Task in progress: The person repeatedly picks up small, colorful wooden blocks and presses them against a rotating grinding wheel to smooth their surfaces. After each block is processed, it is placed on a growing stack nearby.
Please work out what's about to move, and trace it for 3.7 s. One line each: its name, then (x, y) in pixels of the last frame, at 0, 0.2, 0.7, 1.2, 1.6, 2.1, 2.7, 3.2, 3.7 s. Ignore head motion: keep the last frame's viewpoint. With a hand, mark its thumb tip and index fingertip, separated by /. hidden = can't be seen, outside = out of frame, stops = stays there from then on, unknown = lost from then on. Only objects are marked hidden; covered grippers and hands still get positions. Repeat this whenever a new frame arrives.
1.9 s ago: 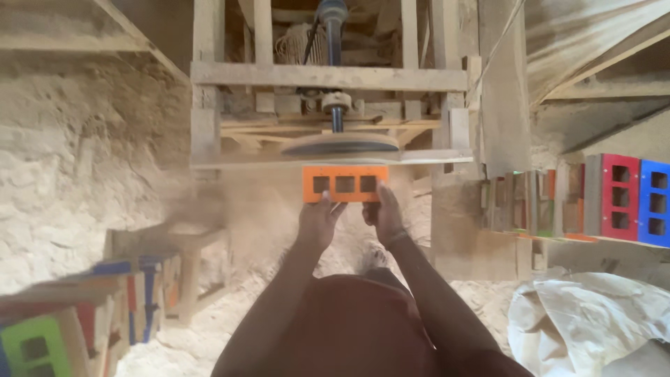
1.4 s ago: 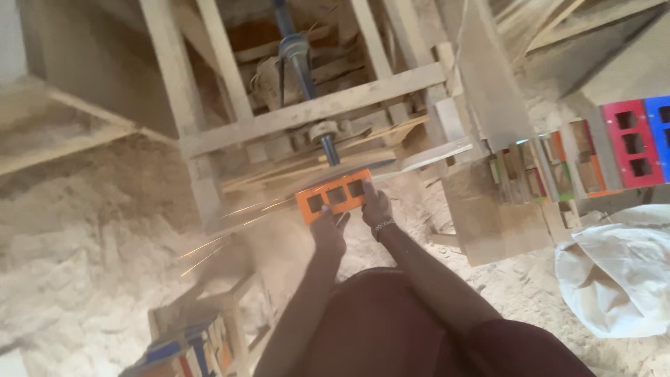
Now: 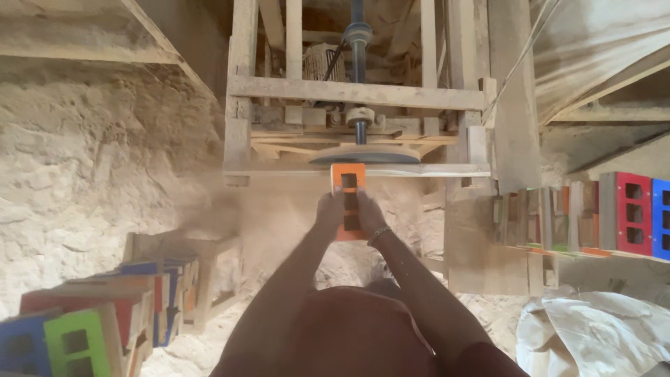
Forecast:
orange three-hole wooden block: (350, 201) (342, 199) (372, 198) (400, 192) (426, 198) (405, 228) (354, 175) (350, 165) (406, 164)
left hand: (337, 189)/(344, 197) (333, 183)/(337, 195) (362, 183)/(360, 193) (391, 179)/(387, 187) (418, 177)/(410, 185) (403, 236)/(404, 231) (335, 178)/(344, 177) (340, 171)/(344, 172) (394, 169)/(397, 167)
right hand: (361, 190)/(349, 203) (355, 185)/(341, 197) (371, 195)/(379, 196) (413, 184)/(399, 200) (435, 184)/(427, 193) (418, 243)/(429, 229) (388, 177)/(375, 176) (379, 170)/(374, 172) (433, 170)/(428, 168)

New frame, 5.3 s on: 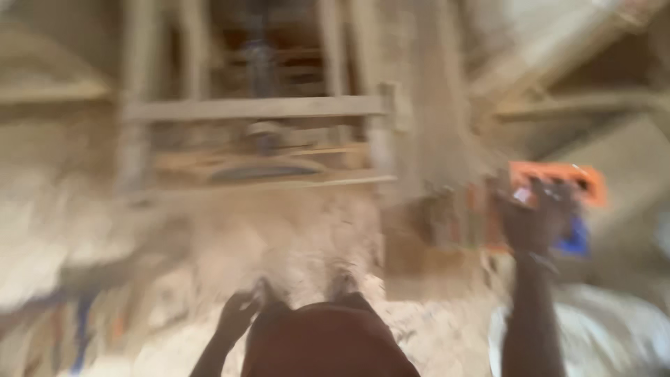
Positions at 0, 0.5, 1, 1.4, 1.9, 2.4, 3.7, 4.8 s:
blue three-hole wooden block: hidden outside outside (217, 263) (263, 233) (228, 196) (344, 242) (284, 215)
left hand: (261, 295)/(258, 290) outside outside (263, 308)/(234, 288) (247, 243)/(246, 237) (214, 201)/(217, 198) (324, 253)/(297, 236) (270, 204)/(274, 212)
right hand: (499, 190)/(532, 183) (303, 256)/(305, 242) (253, 279)/(255, 267) (251, 287)/(244, 271) (296, 231)/(289, 230) (259, 187)/(255, 207) (354, 236)/(372, 227) (291, 199)/(301, 210)

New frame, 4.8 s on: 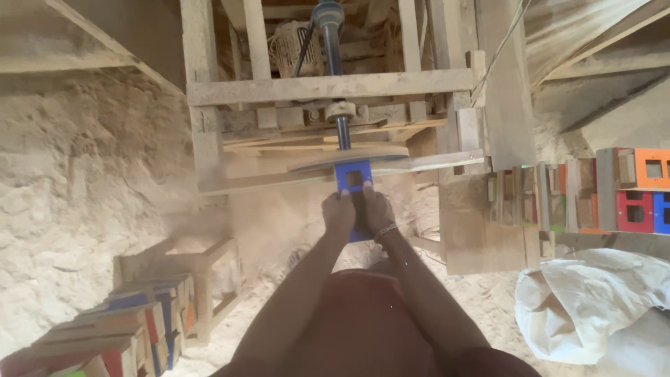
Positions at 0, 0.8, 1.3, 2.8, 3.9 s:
blue three-hole wooden block: (356, 200) (419, 230) (329, 191) (434, 194) (358, 200)
left hand: (345, 189)/(346, 197) (409, 217)/(408, 204) (314, 202)/(309, 191) (420, 209)/(403, 193) (347, 184)/(346, 194)
right hand: (366, 184)/(367, 193) (425, 212)/(423, 216) (370, 189)/(352, 204) (483, 188)/(470, 191) (354, 192)/(360, 193)

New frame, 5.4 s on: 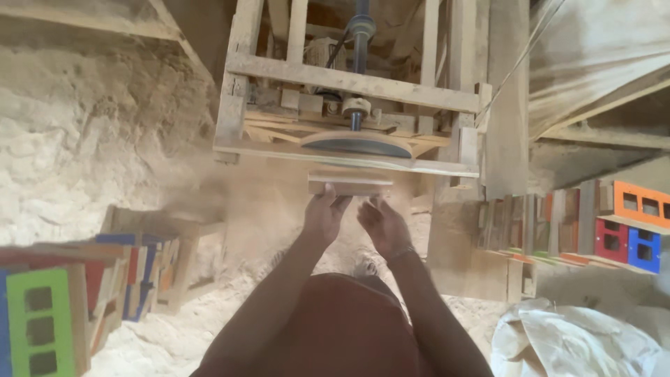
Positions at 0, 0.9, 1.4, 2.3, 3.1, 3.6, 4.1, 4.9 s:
blue three-hole wooden block: (350, 183) (376, 162) (449, 174) (406, 218) (331, 159) (376, 167) (430, 166) (366, 211)
left hand: (329, 184)/(336, 176) (365, 162)/(368, 163) (430, 178)/(433, 176) (364, 232)/(366, 233) (318, 163)/(318, 159) (363, 171)/(359, 162) (412, 169)/(412, 171) (347, 213)/(356, 206)
right hand: (383, 197)/(374, 199) (406, 165)/(401, 163) (473, 175)/(462, 176) (418, 228)/(416, 224) (365, 158)/(351, 174) (403, 171)/(399, 175) (466, 167)/(447, 182) (404, 229)/(397, 213)

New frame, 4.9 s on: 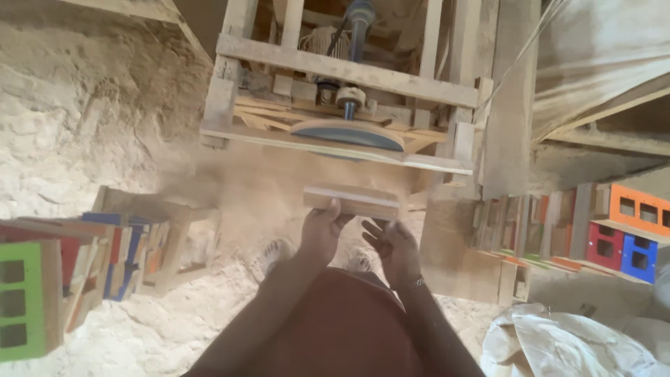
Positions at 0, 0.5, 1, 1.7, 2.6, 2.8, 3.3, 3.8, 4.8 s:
blue three-hole wooden block: (351, 201) (338, 145) (348, 145) (481, 186) (640, 239) (647, 246) stops
green three-hole wooden block: (17, 302) (17, 302) hidden hidden hidden hidden (84, 249) (167, 221) (339, 168)
left hand: (333, 202)/(343, 196) (329, 145)/(336, 144) (342, 144)/(341, 142) (443, 182)/(457, 188) (303, 246)/(297, 249) (297, 246)/(295, 251) (105, 267)/(69, 266) (149, 232)/(163, 232) (322, 172)/(325, 172)
right hand: (389, 222)/(383, 206) (372, 151)/(355, 147) (380, 150)/(369, 148) (522, 223)/(502, 202) (574, 239)/(605, 236) (542, 223)/(571, 219) (346, 226)/(350, 213) (339, 237)/(339, 218) (373, 173)/(358, 175)

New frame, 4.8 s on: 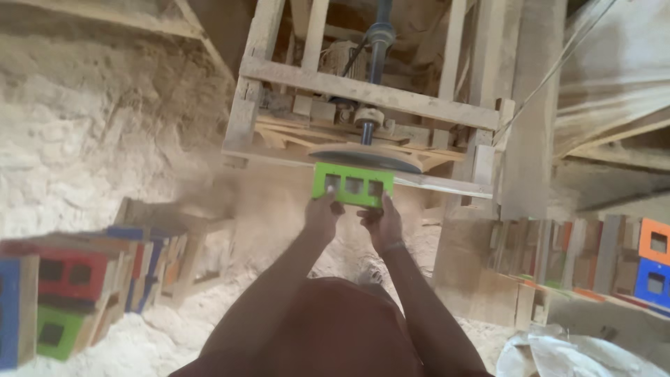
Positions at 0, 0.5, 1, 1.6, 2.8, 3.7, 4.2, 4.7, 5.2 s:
green three-hole wooden block: (353, 185) (350, 179) (363, 167) (385, 175) (355, 186) (401, 184) (448, 229) (357, 184) (387, 185)
left hand: (336, 191)/(339, 190) (334, 180)/(336, 177) (347, 174)/(349, 173) (369, 181)/(368, 175) (332, 190)/(336, 191) (389, 188)/(388, 183) (420, 238)/(420, 224) (335, 187)/(340, 189) (373, 188)/(373, 184)
right hand: (387, 193)/(372, 194) (386, 177)/(372, 192) (399, 173)/(382, 188) (419, 180)/(403, 194) (392, 191)/(379, 200) (437, 189)/(423, 197) (499, 240)/(475, 236) (392, 189)/(379, 199) (421, 190)/(406, 200)

